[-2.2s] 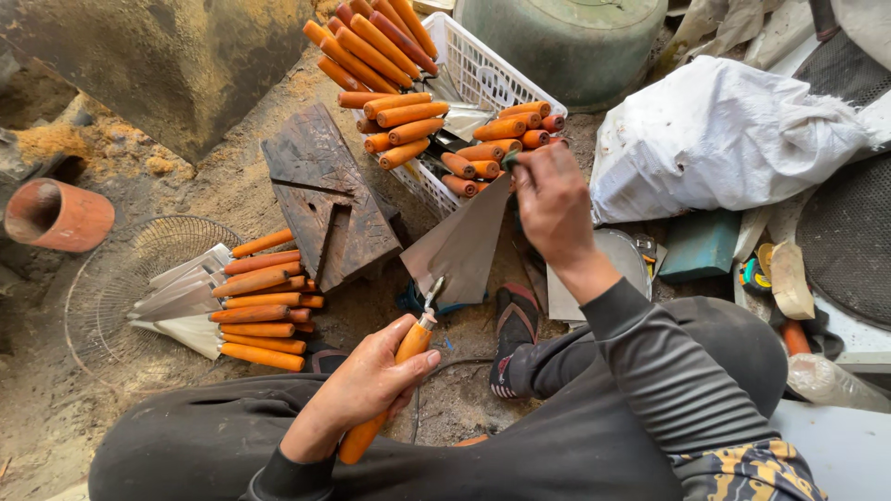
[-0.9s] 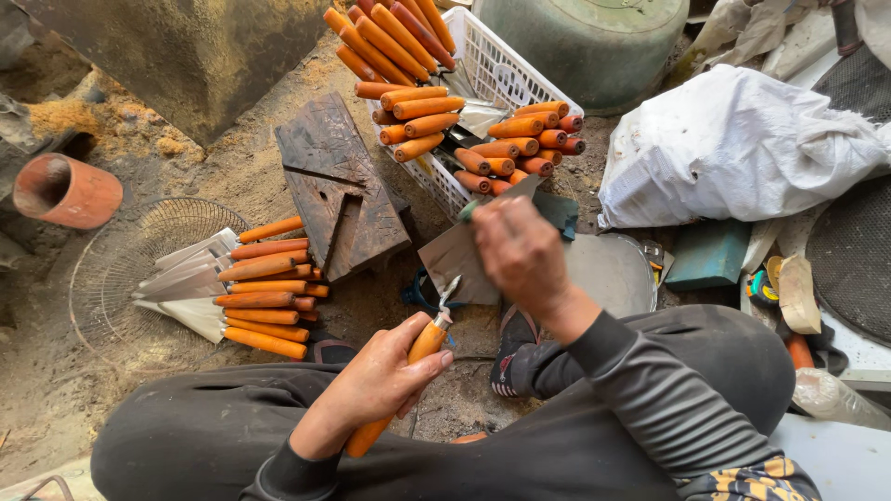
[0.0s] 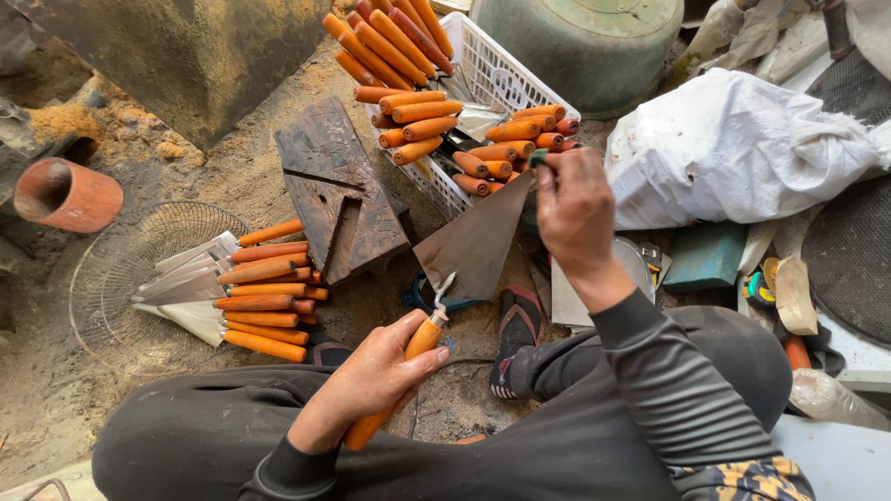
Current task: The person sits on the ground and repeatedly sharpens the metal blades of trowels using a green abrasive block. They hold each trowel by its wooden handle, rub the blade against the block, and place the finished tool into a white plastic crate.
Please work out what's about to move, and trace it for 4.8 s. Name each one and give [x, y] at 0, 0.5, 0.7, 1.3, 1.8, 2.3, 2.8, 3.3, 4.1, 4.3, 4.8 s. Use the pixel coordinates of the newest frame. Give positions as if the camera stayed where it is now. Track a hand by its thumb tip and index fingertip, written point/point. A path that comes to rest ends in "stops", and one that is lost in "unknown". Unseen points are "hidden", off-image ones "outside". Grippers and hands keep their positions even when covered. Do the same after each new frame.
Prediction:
trowel with orange wooden handle: [440, 302] [437, 301] [439, 307] [433, 304] [423, 288] [412, 283] [389, 270] [419, 284] [431, 302] [433, 303] [436, 313]
small green abrasive pad: [537, 159] [419, 286] [432, 291] [427, 289] [420, 280] [421, 286] [428, 287] [430, 268] [479, 214] [488, 202] [529, 153]
left hand: [449, 353]/[434, 349] [441, 349]/[423, 329] [441, 349]/[421, 331] [431, 344]/[415, 322] [434, 330]/[424, 330] [418, 317]/[419, 325] [396, 299]/[402, 313] [440, 331]/[427, 335] [445, 350]/[430, 349] [446, 352]/[431, 352] [444, 365]/[423, 364]
right hand: [540, 162]/[550, 162] [445, 300]/[424, 281] [447, 294]/[437, 281] [447, 297]/[429, 281] [435, 290]/[420, 275] [434, 297]/[424, 275] [439, 313]/[428, 291] [435, 289]/[428, 268] [492, 223]/[487, 208] [500, 210]/[496, 198] [537, 157]/[541, 147]

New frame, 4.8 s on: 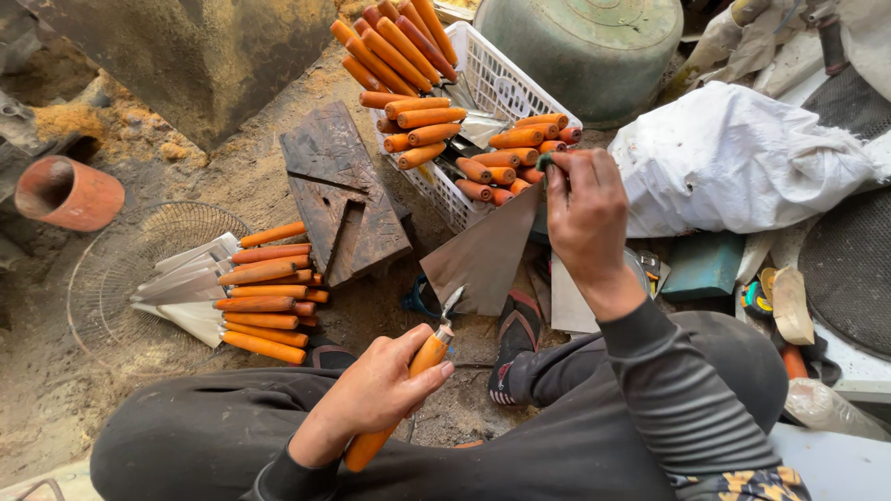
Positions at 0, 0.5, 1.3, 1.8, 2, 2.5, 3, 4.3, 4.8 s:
trowel with orange wooden handle: [447, 316] [448, 326] [451, 178] [482, 109] [474, 115] [459, 97] stops
trowel with darker orange-brown handle: [226, 303] [226, 303] [226, 303] [226, 303] [226, 303] [226, 303] [226, 303] [238, 234] [305, 117]
small green abrasive pad: [544, 163] [432, 291] [661, 135] [649, 132] [652, 131] [638, 135] [551, 161] hidden [441, 271]
left hand: [453, 368]/[431, 366] [455, 370]/[435, 361] [431, 212]/[412, 198] [480, 102]/[471, 96] [471, 106]/[462, 98] [422, 96]/[409, 70] [210, 290]/[198, 302] [199, 273]/[201, 277] [212, 197]/[226, 214]
right hand: [551, 167]/[556, 158] [455, 305]/[439, 283] [667, 136]/[683, 140] [658, 137]/[674, 129] [657, 136]/[673, 127] [646, 138]/[661, 131] [560, 168]/[569, 163] [439, 288]/[435, 287] [454, 280]/[455, 279]

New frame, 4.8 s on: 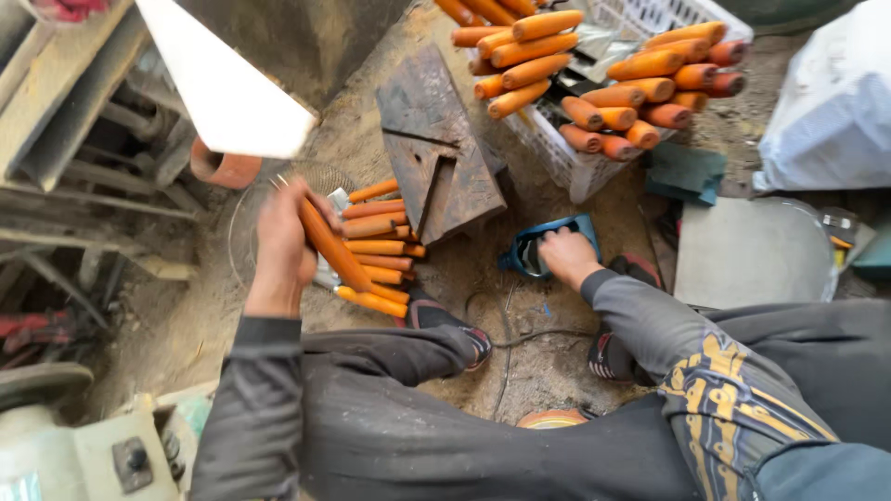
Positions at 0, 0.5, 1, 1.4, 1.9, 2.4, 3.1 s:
trowel with darker orange-brown handle: [283, 178] [456, 289] [495, 316] [503, 322] [478, 305] [503, 319] [512, 327]
small green abrasive pad: [536, 250] [545, 235] [543, 239] [585, 199] [520, 288] [487, 306] [514, 264]
left hand: [298, 187]/[311, 203] [472, 310]/[457, 320] [511, 345]/[494, 349] [516, 353]/[497, 357] [492, 334]/[475, 339] [515, 352]/[496, 355] [524, 360]/[504, 363]
right hand: [550, 261]/[552, 260] [552, 249]/[555, 234] [551, 249]/[549, 235] [588, 203]/[589, 191] [546, 296]/[527, 278] [507, 320]/[494, 301] [527, 286]/[524, 270]

